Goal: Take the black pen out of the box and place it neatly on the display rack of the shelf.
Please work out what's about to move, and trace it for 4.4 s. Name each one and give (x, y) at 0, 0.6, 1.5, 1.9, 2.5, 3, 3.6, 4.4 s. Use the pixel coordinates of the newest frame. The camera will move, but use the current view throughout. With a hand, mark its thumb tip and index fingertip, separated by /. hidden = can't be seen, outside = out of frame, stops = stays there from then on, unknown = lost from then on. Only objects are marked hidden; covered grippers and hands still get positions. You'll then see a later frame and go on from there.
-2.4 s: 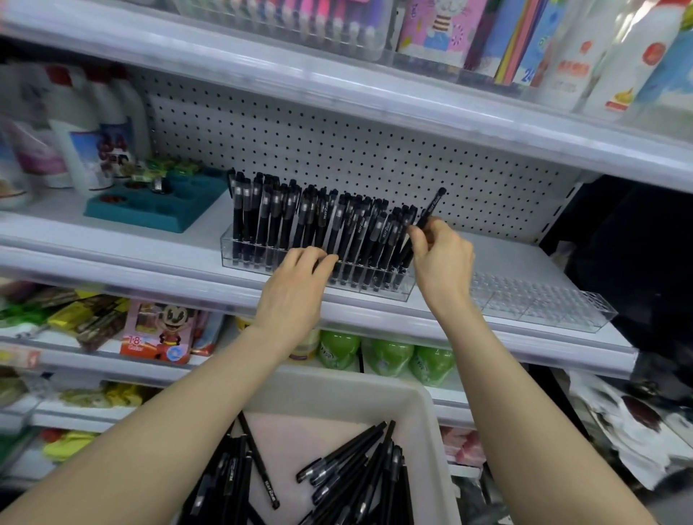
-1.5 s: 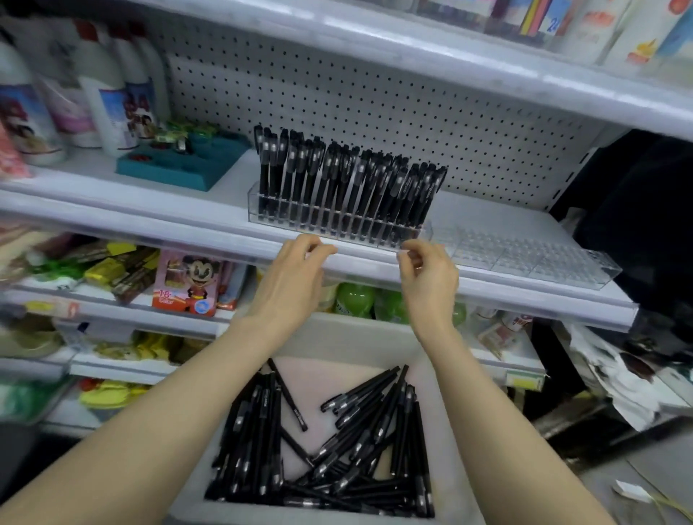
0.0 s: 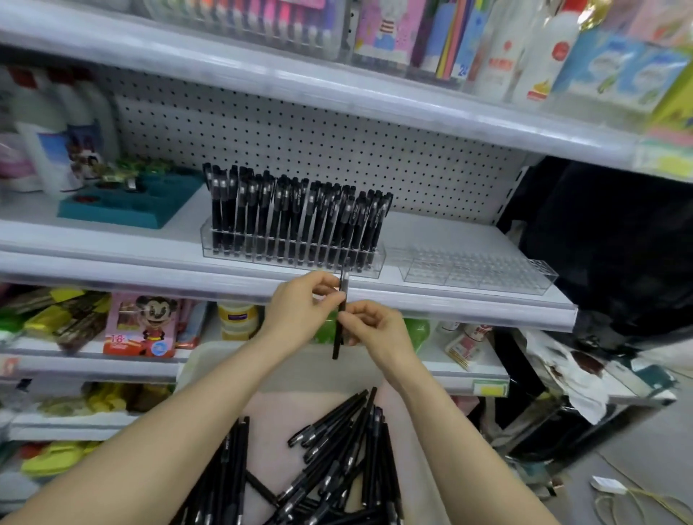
black pen: (340, 314) (397, 211) (378, 224) hidden hidden hidden hidden hidden
black pen: (324, 420) (324, 420) (324, 420) (324, 420) (321, 413) (335, 360) (460, 211) (413, 233)
left hand: (342, 293)/(340, 283) (299, 274)/(316, 241) (296, 273)/(314, 240) (307, 301)/(318, 270) (291, 419)/(301, 409) (329, 329)/(337, 304) (380, 290)/(417, 246) (377, 291)/(401, 258)
right hand: (340, 317)/(341, 316) (395, 217)/(396, 221) (378, 238)/(381, 241) (369, 289)/(370, 282) (338, 412)/(326, 405) (335, 364)/(337, 359) (454, 218)/(460, 218) (411, 240)/(413, 237)

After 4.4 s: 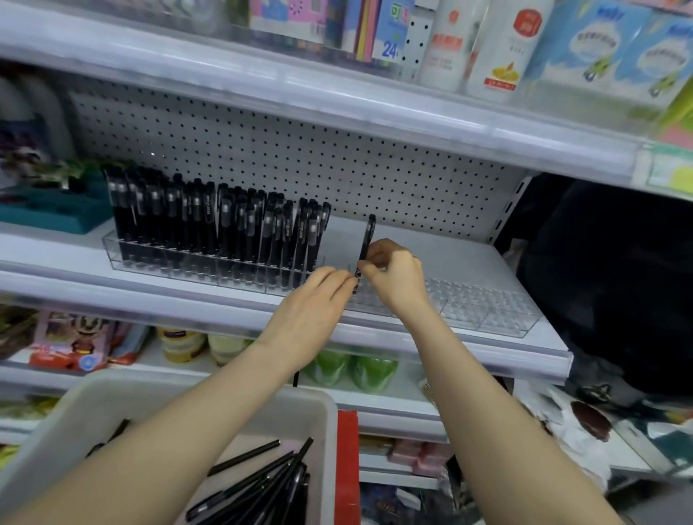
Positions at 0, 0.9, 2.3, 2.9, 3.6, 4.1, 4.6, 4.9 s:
black pen: (240, 459) (240, 459) (295, 357) (407, 223) (376, 250) stops
left hand: (310, 321)/(344, 282) (220, 397)/(238, 378) (252, 333)/(262, 301) (302, 309)/(347, 270) (305, 309)/(347, 272) (237, 371)/(253, 353) (198, 456)/(213, 443) (195, 463)/(212, 445)
right hand: (361, 261)/(365, 257) (323, 339)/(324, 322) (280, 369)/(286, 357) (406, 228)/(405, 227) (374, 260)/(376, 260) (309, 355)/(305, 344) (247, 486)/(231, 475) (244, 481)/(238, 472)

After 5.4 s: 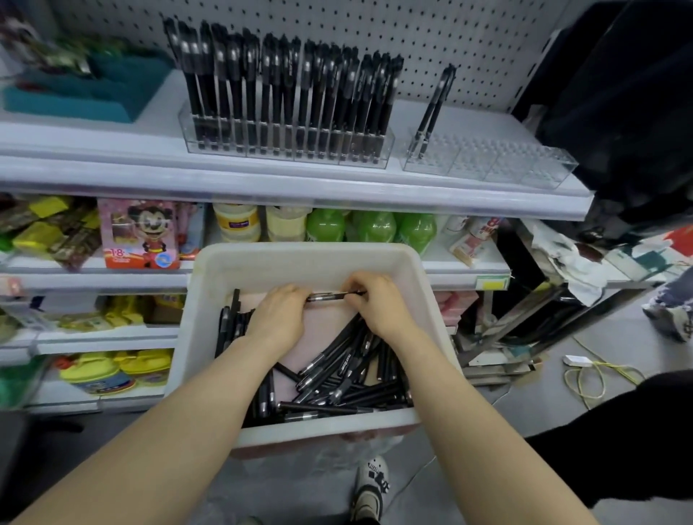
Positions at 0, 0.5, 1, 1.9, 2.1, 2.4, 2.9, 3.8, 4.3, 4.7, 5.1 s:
black pen: (338, 296) (350, 270) (496, 81) (468, 85) (448, 113) stops
pile of black pens: (336, 377) (336, 377) (336, 377) (336, 377) (336, 377) (336, 377) (336, 377) (304, 357) (340, 342) (338, 339) (361, 348)
left hand: (294, 309)/(311, 295) (340, 233)/(353, 229) (385, 163)/(433, 115) (387, 171)/(428, 126) (391, 169)/(430, 125) (388, 172)/(429, 123) (358, 216)/(373, 200) (252, 273)/(272, 247) (242, 276)/(274, 234) stops
right hand: (350, 297)/(345, 293) (352, 284)/(344, 278) (500, 77)/(498, 90) (471, 81)/(468, 84) (445, 114)/(451, 121) (446, 122)/(447, 128) (412, 199)/(406, 186) (269, 354)/(259, 318) (311, 348)/(281, 346) (243, 387)/(242, 374) (347, 338)/(338, 335)

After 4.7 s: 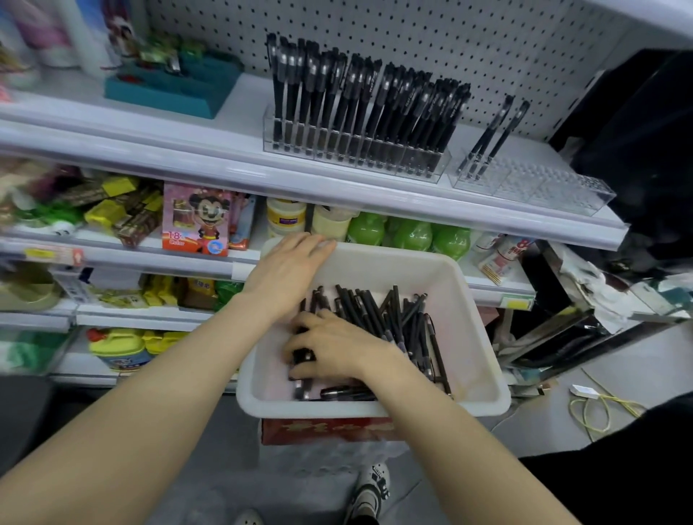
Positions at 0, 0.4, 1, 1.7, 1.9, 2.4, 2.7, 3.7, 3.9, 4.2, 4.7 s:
pile of black pens: (366, 341) (389, 350) (377, 344) stops
black pen: hidden hidden hidden (398, 294) (414, 262) (537, 164) (573, 111) (514, 141) stops
left hand: (301, 267)/(333, 232) (299, 265)/(333, 230) (335, 275)/(354, 257) (387, 280)/(388, 275) (413, 274)/(412, 277) (469, 183)/(479, 159) (436, 188)/(480, 156) (443, 191)/(474, 157) (410, 221)/(415, 202) (369, 259)/(372, 241) (363, 259)/(375, 240)
right hand: (295, 372)/(292, 360) (388, 338)/(380, 334) (388, 309)/(391, 299) (404, 280)/(403, 273) (419, 249)/(422, 243) (544, 156)/(540, 162) (582, 102)/(578, 104) (526, 144)/(533, 127) (490, 193)/(489, 181) (417, 284)/(416, 288) (389, 309)/(399, 292)

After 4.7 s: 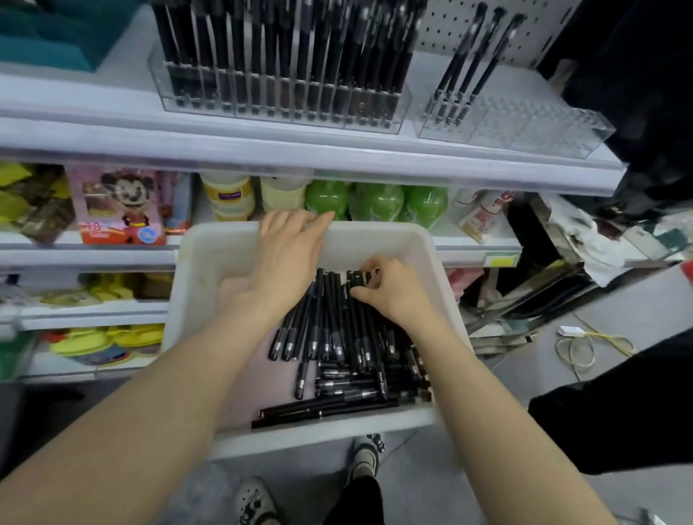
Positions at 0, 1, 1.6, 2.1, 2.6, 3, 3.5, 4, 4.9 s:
black pen: hidden (394, 220) (554, 60) (492, 60) (495, 66) (503, 70) stops
left hand: (316, 237)/(327, 213) (377, 234)/(375, 240) (447, 127)/(456, 89) (412, 145)/(448, 97) (412, 143)/(445, 97) (410, 139)/(449, 84) (332, 236)/(339, 203) (320, 248)/(330, 218) (420, 208)/(411, 214)
right hand: (352, 291)/(364, 270) (423, 200)/(418, 193) (543, 91)/(546, 72) (488, 85)/(486, 85) (489, 88)/(488, 87) (500, 88)/(507, 76) (394, 236)/(387, 233) (358, 291)/(371, 294) (437, 209)/(431, 199)

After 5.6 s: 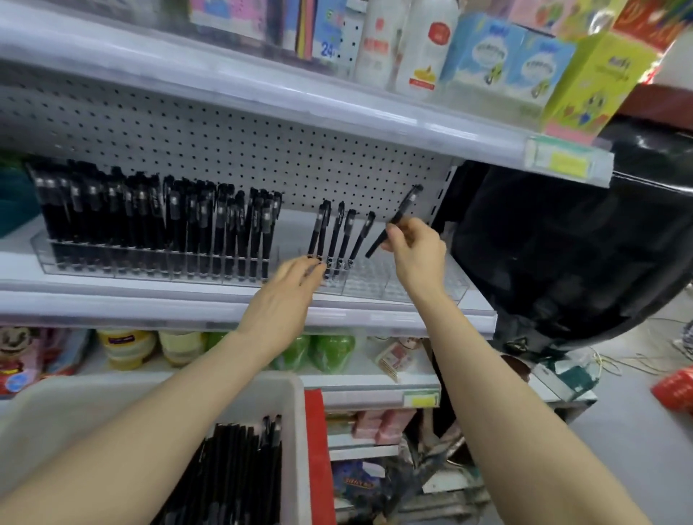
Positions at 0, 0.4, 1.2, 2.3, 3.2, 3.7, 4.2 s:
black pen: (394, 221) (366, 241) stops
black pen: hidden hidden hidden (235, 405) (415, 248) (385, 230) (376, 243)
left hand: (288, 308)/(318, 263) (291, 308)/(319, 260) (202, 368)/(211, 333) (202, 393)/(212, 387) (321, 286)/(327, 260) (304, 296)/(327, 261) (301, 298)/(327, 260)
right hand: (393, 225)/(389, 232) (366, 249)/(366, 254) (294, 337)/(289, 328) (243, 377)/(250, 376) (409, 257)/(407, 256) (384, 237)/(380, 243) (376, 253)/(374, 255)

